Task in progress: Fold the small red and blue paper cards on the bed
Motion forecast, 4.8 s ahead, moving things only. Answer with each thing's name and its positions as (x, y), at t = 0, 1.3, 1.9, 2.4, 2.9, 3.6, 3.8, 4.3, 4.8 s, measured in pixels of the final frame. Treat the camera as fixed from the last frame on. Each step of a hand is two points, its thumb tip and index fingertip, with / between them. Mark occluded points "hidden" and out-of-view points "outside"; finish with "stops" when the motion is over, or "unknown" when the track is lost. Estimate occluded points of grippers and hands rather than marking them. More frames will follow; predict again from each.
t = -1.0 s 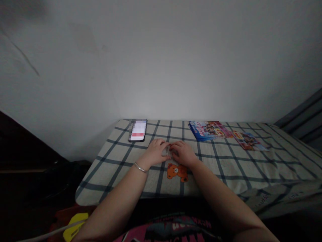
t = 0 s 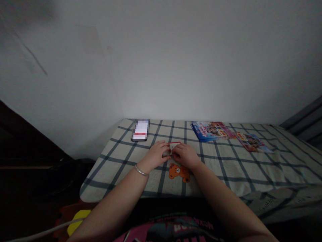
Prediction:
left hand: (170, 158)/(171, 151) (168, 148)/(168, 150) (160, 145)/(161, 146) (167, 150)/(168, 150) (165, 149)/(166, 150) (157, 144)/(159, 144) (161, 144)/(162, 145) (161, 142)/(162, 143) (163, 144)/(163, 142)
right hand: (174, 154)/(174, 155) (176, 149)/(175, 150) (183, 145)/(181, 145) (172, 151)/(170, 151) (174, 149)/(173, 151) (184, 143)/(181, 144) (182, 143)/(180, 143) (179, 146)/(177, 145) (180, 145)/(176, 143)

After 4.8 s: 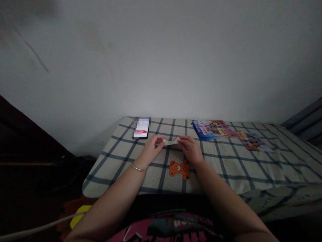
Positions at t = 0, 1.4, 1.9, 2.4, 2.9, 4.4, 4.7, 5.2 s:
right hand: (180, 143)/(176, 141) (183, 142)/(179, 142) (185, 141)/(182, 140) (182, 144)/(177, 143) (173, 151)/(171, 150) (180, 147)/(177, 148) (179, 146)/(178, 146) (176, 145)/(175, 145)

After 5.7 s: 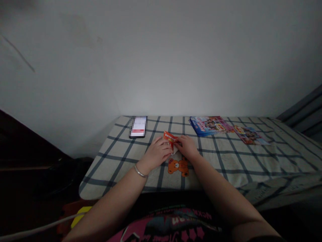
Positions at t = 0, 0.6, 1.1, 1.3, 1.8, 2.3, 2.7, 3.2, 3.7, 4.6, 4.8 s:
left hand: (171, 154)/(174, 153) (171, 156)/(174, 154) (166, 150)/(170, 147) (166, 150)/(170, 150) (167, 153)/(171, 153) (168, 154)/(172, 151) (169, 155)/(175, 151) (169, 154)/(174, 152) stops

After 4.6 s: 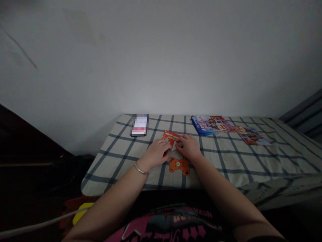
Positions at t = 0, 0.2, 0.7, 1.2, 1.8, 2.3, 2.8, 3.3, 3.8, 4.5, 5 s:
left hand: (168, 153)/(172, 152) (168, 152)/(173, 151) (171, 153)/(175, 148) (171, 152)/(174, 147) (170, 150)/(173, 146) (170, 151)/(173, 146) (169, 151)/(173, 146) (171, 152)/(174, 145) (168, 148)/(167, 148) (167, 149)/(172, 144) (166, 149)/(173, 144)
right hand: (177, 145)/(177, 142) (177, 144)/(177, 142) (176, 143)/(176, 140) (176, 144)/(175, 145) (176, 146)/(173, 145) (179, 144)/(177, 145) (187, 141)/(185, 141) (179, 142)/(178, 142) (180, 142)/(178, 142) (178, 144)/(177, 143) (180, 142)/(176, 141)

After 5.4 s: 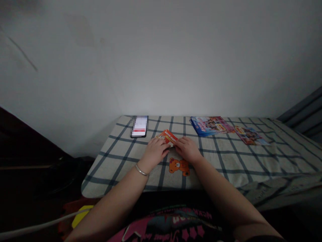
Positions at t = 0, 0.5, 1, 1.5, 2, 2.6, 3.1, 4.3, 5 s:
left hand: (169, 151)/(171, 147) (165, 146)/(167, 146) (166, 143)/(166, 138) (165, 142)/(164, 135) (164, 141)/(163, 133) (163, 145)/(169, 142) (166, 152)/(172, 148) (164, 149)/(170, 148) (165, 152)/(171, 149)
right hand: (176, 147)/(173, 146) (179, 142)/(177, 135) (179, 142)/(181, 131) (178, 144)/(175, 140) (183, 140)/(181, 139) (182, 141)/(181, 136) (182, 141)/(181, 134) (182, 141)/(178, 138) (179, 144)/(178, 144)

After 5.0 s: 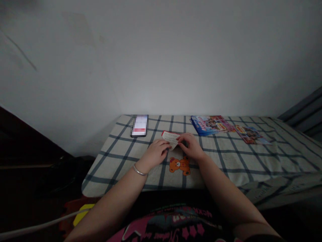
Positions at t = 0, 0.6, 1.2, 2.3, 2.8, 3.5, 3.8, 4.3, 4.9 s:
left hand: (166, 151)/(172, 148) (167, 153)/(173, 152) (168, 154)/(174, 154) (169, 155)/(175, 152) (170, 155)/(176, 153) (172, 156)/(176, 151) (170, 153)/(175, 148) stops

